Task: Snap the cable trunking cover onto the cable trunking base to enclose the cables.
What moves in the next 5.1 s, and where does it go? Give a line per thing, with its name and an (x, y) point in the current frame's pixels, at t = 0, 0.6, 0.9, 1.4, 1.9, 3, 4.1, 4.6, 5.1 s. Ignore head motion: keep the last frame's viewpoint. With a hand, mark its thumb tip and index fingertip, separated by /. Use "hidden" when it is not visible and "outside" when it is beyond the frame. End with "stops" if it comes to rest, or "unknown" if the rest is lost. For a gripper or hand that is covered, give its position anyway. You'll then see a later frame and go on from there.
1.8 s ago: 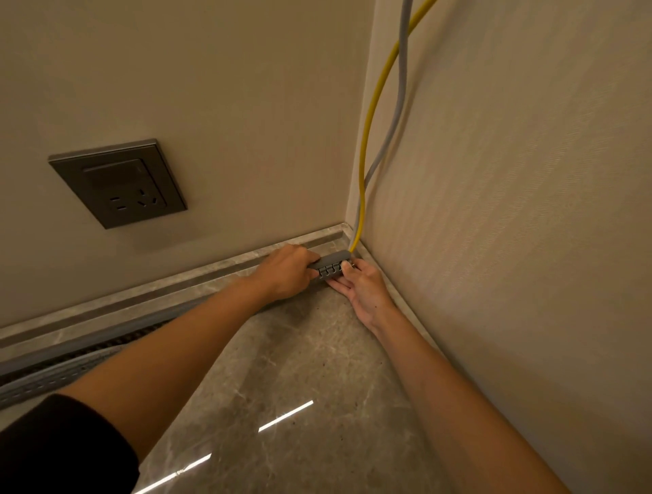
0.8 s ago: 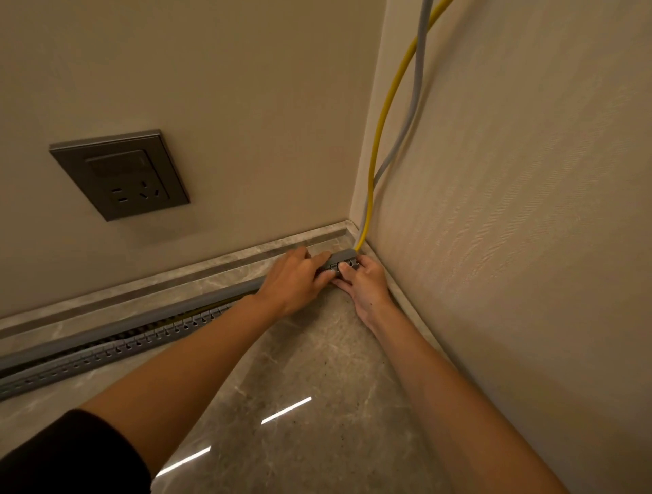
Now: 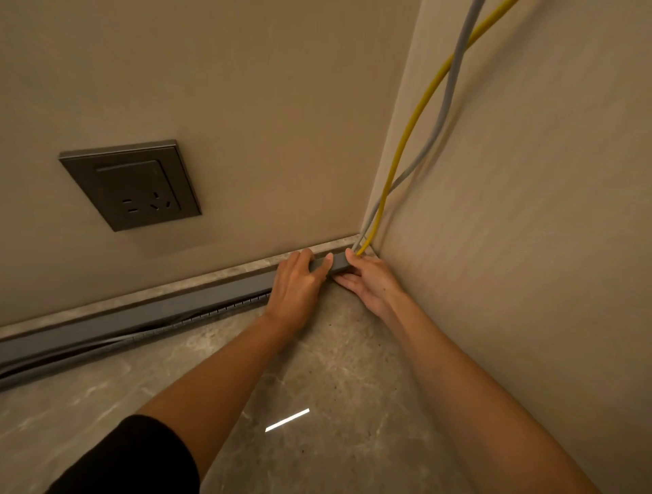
long grey trunking cover: (178, 305) (171, 299) (171, 300) (168, 304) (171, 305) (169, 313) (144, 317) (96, 332) (103, 329)
slotted grey trunking base: (178, 325) (172, 323) (171, 324) (169, 326) (171, 323) (129, 343) (145, 334) (99, 351) (106, 347)
left hand: (314, 304)/(323, 271) (322, 263)/(314, 251) (324, 259)/(315, 245) (323, 267)/(309, 255) (302, 293)/(303, 286) (329, 265)/(315, 274) (278, 288)/(267, 271) (234, 300)/(231, 281) (234, 295)/(236, 273)
right hand: (344, 255)/(339, 256) (344, 245)/(338, 249) (344, 245)/(336, 248) (340, 249)/(333, 253) (340, 252)/(327, 253) (342, 256)/(335, 262) (340, 245)/(351, 259) (326, 267)/(336, 250) (333, 269)/(328, 247)

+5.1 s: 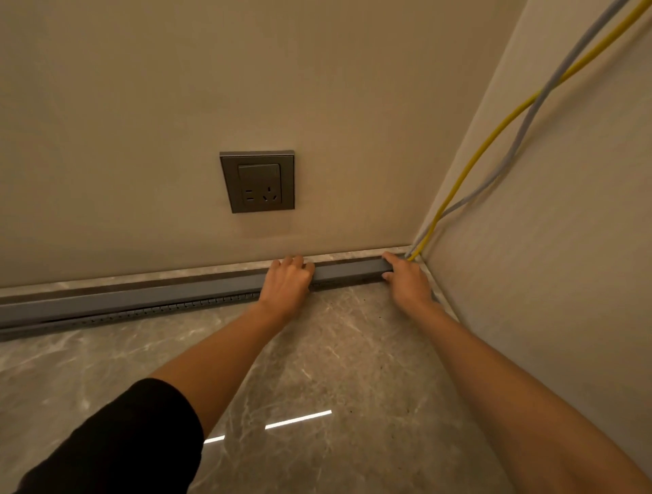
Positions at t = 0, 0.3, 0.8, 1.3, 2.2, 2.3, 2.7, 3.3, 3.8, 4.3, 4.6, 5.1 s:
long grey trunking cover: (204, 288) (203, 288) (140, 297) (66, 307) outside outside (16, 315) outside outside outside outside outside
slotted grey trunking base: (204, 303) (203, 304) (135, 314) (65, 325) outside outside (22, 330) outside outside outside outside outside
left hand: (304, 279)/(306, 262) (308, 282)/(309, 261) (214, 294)/(206, 279) (40, 324)/(45, 303) outside outside outside outside outside outside outside outside
right hand: (387, 271)/(383, 253) (384, 268)/(380, 255) (263, 287)/(259, 269) (96, 314)/(110, 292) (15, 323)/(26, 302) (17, 321)/(27, 301) outside outside outside outside outside outside

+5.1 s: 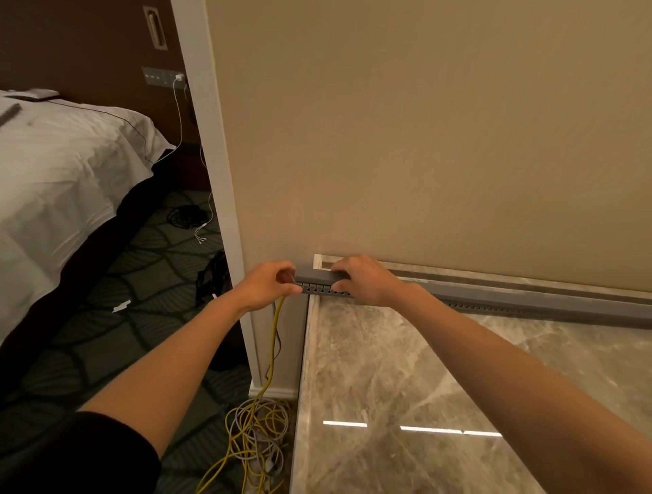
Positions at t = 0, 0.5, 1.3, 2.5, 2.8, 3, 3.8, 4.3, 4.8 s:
long grey trunking cover: (479, 294) (480, 293) (475, 293) (484, 294) (487, 294) (490, 294) (493, 296) (476, 292) (478, 294)
slotted grey trunking base: (479, 309) (480, 306) (475, 306) (485, 306) (492, 306) (499, 307) (507, 309) (476, 306) (478, 306)
left hand: (301, 286)/(301, 281) (302, 281)/(304, 275) (297, 281)/(302, 278) (321, 277)/(310, 272) (334, 280)/(318, 273) (335, 281)/(317, 272) (334, 273)/(319, 282) (323, 270)/(318, 274) (332, 279)/(320, 279)
right hand: (333, 285)/(333, 279) (343, 281)/(347, 280) (348, 281)/(349, 280) (336, 287)/(345, 274) (335, 290)/(342, 276) (335, 290)/(338, 282) (334, 289)/(343, 284) (346, 269)/(347, 284) (346, 260)/(350, 274)

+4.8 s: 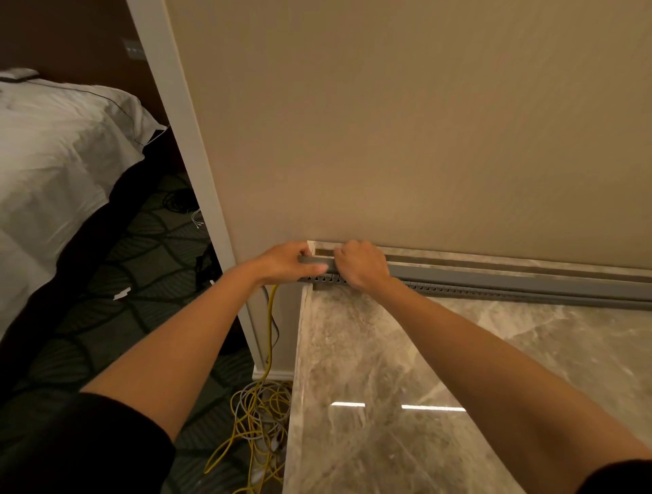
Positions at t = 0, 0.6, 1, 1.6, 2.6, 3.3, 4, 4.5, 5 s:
long grey trunking cover: (484, 280) (488, 279) (485, 282) (480, 281) (476, 281) (476, 280) (475, 281) (485, 280) (511, 284)
slotted grey trunking base: (484, 293) (487, 293) (485, 296) (480, 293) (475, 293) (476, 292) (475, 294) (484, 294) (510, 296)
left hand: (325, 268)/(312, 268) (314, 283)/(307, 257) (322, 278)/(310, 263) (319, 272)/(307, 270) (320, 261)/(308, 276) (317, 258)/(308, 271) (292, 258)/(298, 273) (301, 233)/(297, 250) (354, 274)/(344, 270)
right hand: (341, 245)/(346, 260) (343, 233)/(351, 254) (341, 236)/(352, 255) (328, 232)/(342, 254) (335, 238)/(339, 254) (332, 252)/(333, 269) (332, 252)/(334, 264) (345, 245)/(351, 262) (365, 263)/(369, 277)

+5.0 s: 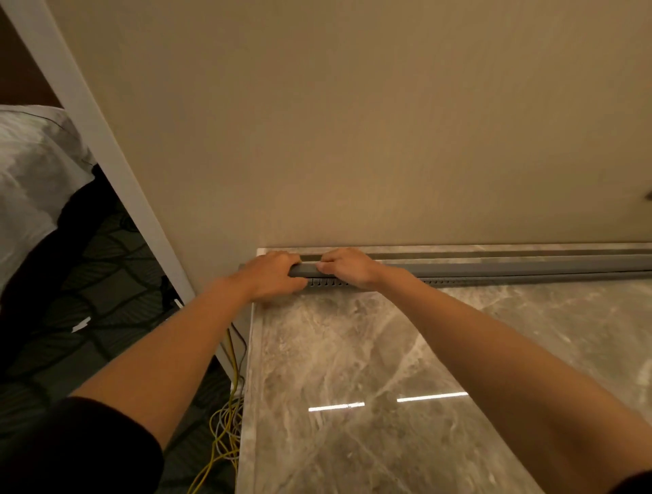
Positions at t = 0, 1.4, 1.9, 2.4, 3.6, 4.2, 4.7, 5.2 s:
long grey trunking cover: (453, 270) (454, 271) (452, 272) (453, 268) (454, 276) (455, 276) (443, 275) (438, 275)
slotted grey trunking base: (453, 282) (455, 285) (453, 285) (454, 282) (454, 286) (455, 286) (443, 284) (439, 284)
left hand: (306, 277)/(297, 274) (296, 278)/(292, 266) (297, 278)/(294, 261) (298, 278)/(292, 261) (306, 282)/(297, 273) (306, 274)/(299, 274) (304, 274)/(298, 275) (289, 247)/(272, 265)
right hand: (316, 265)/(323, 279) (327, 273)/(330, 268) (329, 278)/(335, 267) (328, 272)/(328, 262) (325, 286)/(326, 270) (327, 258)/(329, 268) (322, 253)/(323, 262) (323, 253)/(322, 265)

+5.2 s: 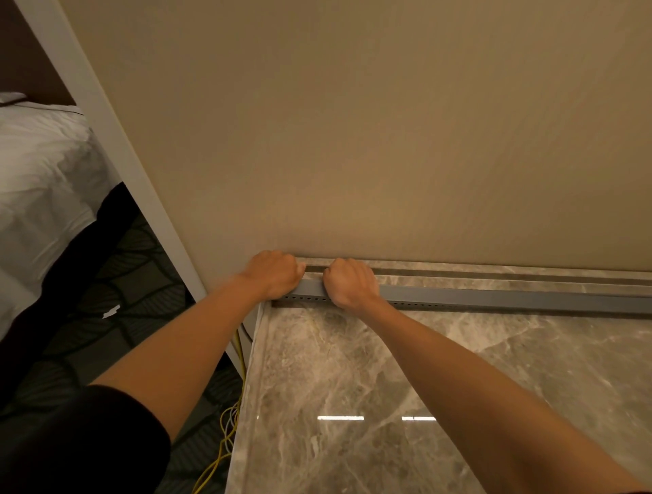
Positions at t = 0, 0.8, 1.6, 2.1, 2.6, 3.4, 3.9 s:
long grey trunking cover: (458, 297) (464, 297) (494, 298) (532, 300) (578, 302) outside (636, 299)
slotted grey trunking base: (458, 308) (464, 308) (492, 308) (531, 312) (577, 312) outside (636, 310)
left hand: (300, 257)/(283, 274) (295, 260)/(287, 271) (472, 301)/(468, 280) (608, 302)/(597, 289) outside outside outside
right hand: (335, 265)/(335, 277) (349, 258)/(355, 280) (526, 309)/(509, 283) outside/(645, 292) outside outside outside

